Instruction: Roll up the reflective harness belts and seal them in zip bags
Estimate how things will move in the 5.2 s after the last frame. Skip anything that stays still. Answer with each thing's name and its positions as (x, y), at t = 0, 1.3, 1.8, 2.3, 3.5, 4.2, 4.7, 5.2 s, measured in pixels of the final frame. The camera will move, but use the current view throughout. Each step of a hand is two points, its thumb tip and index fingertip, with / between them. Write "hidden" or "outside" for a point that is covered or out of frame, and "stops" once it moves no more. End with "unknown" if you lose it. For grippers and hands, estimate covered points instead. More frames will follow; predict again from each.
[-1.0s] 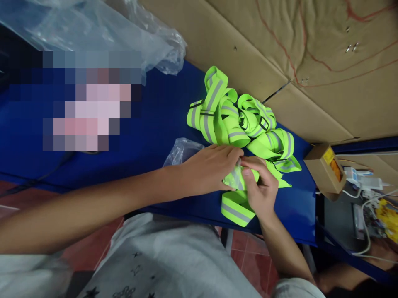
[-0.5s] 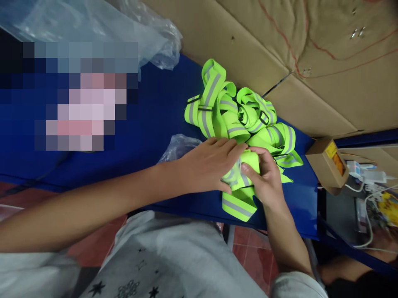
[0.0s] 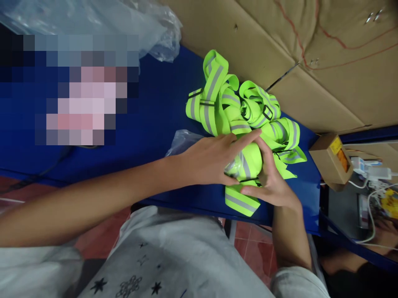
neon green reflective harness belt: (246, 162) (211, 169) (208, 176) (216, 161) (206, 165) (211, 160) (213, 165) (212, 169)
clear zip bag: (193, 149) (211, 169) (218, 169) (222, 155) (212, 158) (221, 153) (221, 157) (219, 161)
left hand: (236, 176)/(258, 130) (243, 171)/(289, 149) (258, 174)/(263, 124) (253, 134)/(236, 131) (237, 119)/(229, 122) (236, 101)/(225, 111) (244, 124)/(234, 130) (241, 125)/(231, 132)
right hand: (237, 184)/(251, 138) (237, 172)/(236, 179) (255, 185)/(246, 182) (255, 163)/(253, 161) (245, 156)/(243, 155) (249, 155)/(252, 158) (249, 155)/(251, 158) (248, 155)/(248, 158)

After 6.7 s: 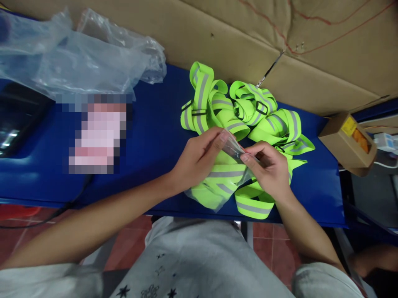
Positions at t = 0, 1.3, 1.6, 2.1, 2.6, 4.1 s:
neon green reflective harness belt: (218, 180) (212, 184) (207, 180) (219, 160) (323, 130) (316, 133)
clear zip bag: (221, 171) (216, 176) (212, 171) (226, 151) (325, 125) (315, 129)
neon green reflective harness belt: (256, 199) (256, 199) (256, 199) (256, 199) (270, 179) (254, 181)
neon green reflective harness belt: (282, 131) (282, 131) (282, 131) (282, 131) (282, 131) (241, 128)
left hand: (230, 137)/(235, 145) (230, 130)/(229, 149) (223, 120)/(225, 142) (200, 97)/(214, 114) (243, 229)/(263, 214) (242, 209)/(251, 200)
right hand: (241, 156)/(242, 156) (253, 152)/(248, 160) (244, 155)/(248, 161) (226, 177)/(227, 147) (320, 128)/(338, 120) (236, 87)/(246, 104)

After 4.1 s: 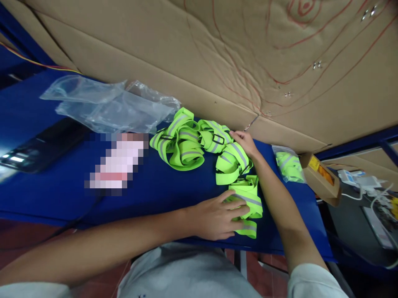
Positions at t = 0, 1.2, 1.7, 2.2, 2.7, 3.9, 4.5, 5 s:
neon green reflective harness belt: (245, 205) (241, 194) (244, 187) (247, 188) (244, 189) (237, 207) (230, 212) (236, 213)
neon green reflective harness belt: (234, 160) (242, 150) stops
left hand: (236, 234)/(244, 225) (208, 192)/(222, 168) (195, 169)/(194, 148) (236, 216)/(246, 191) unknown
right hand: (230, 132)/(237, 142) (246, 203)/(248, 169) (223, 210)/(220, 189) (254, 190)/(254, 167) (240, 192)/(247, 163) (248, 187)/(245, 162) (235, 201)/(238, 178) (252, 173)/(240, 175)

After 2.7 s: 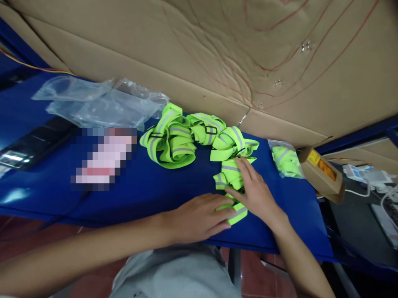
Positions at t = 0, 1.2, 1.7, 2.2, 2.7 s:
neon green reflective harness belt: (232, 184) (219, 203) (211, 207) (218, 208) (214, 208)
right hand: (230, 187)/(236, 157) (234, 181)/(235, 157) (222, 196)/(224, 172) (239, 167)/(229, 170) (241, 180)/(235, 169)

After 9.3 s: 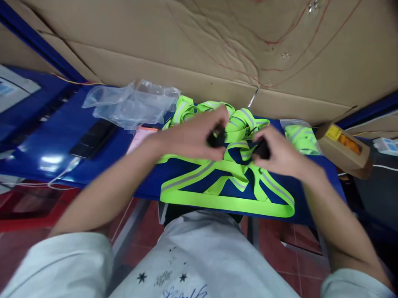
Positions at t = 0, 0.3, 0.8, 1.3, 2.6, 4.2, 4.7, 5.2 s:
neon green reflective harness belt: (229, 175) (229, 178) (231, 177) (232, 178) (230, 179) (246, 103) (228, 140) (225, 160)
left hand: (224, 155)/(230, 140) (232, 164)/(235, 149) (221, 165)/(228, 150) (221, 163)/(233, 150) (230, 164)/(242, 134) unknown
right hand: (244, 157)/(245, 145) (233, 164)/(236, 146) (239, 166)/(239, 148) (240, 170)/(236, 151) (239, 166)/(236, 139) (338, 119)/(239, 110) (279, 125)/(255, 102) (240, 143)/(234, 138)

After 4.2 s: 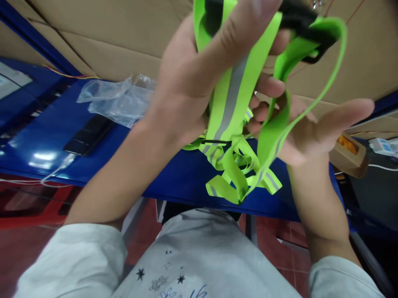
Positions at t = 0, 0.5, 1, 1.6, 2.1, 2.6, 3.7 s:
neon green reflective harness belt: (249, 99) (229, 137) (225, 158) (224, 168) (219, 170) (219, 173) (219, 165)
right hand: (344, 116)/(241, 107) (281, 123)/(256, 100) (240, 141)/(234, 136) (239, 135)/(238, 151) (233, 138)/(226, 141) (234, 139)/(229, 152) (223, 128)/(237, 133)

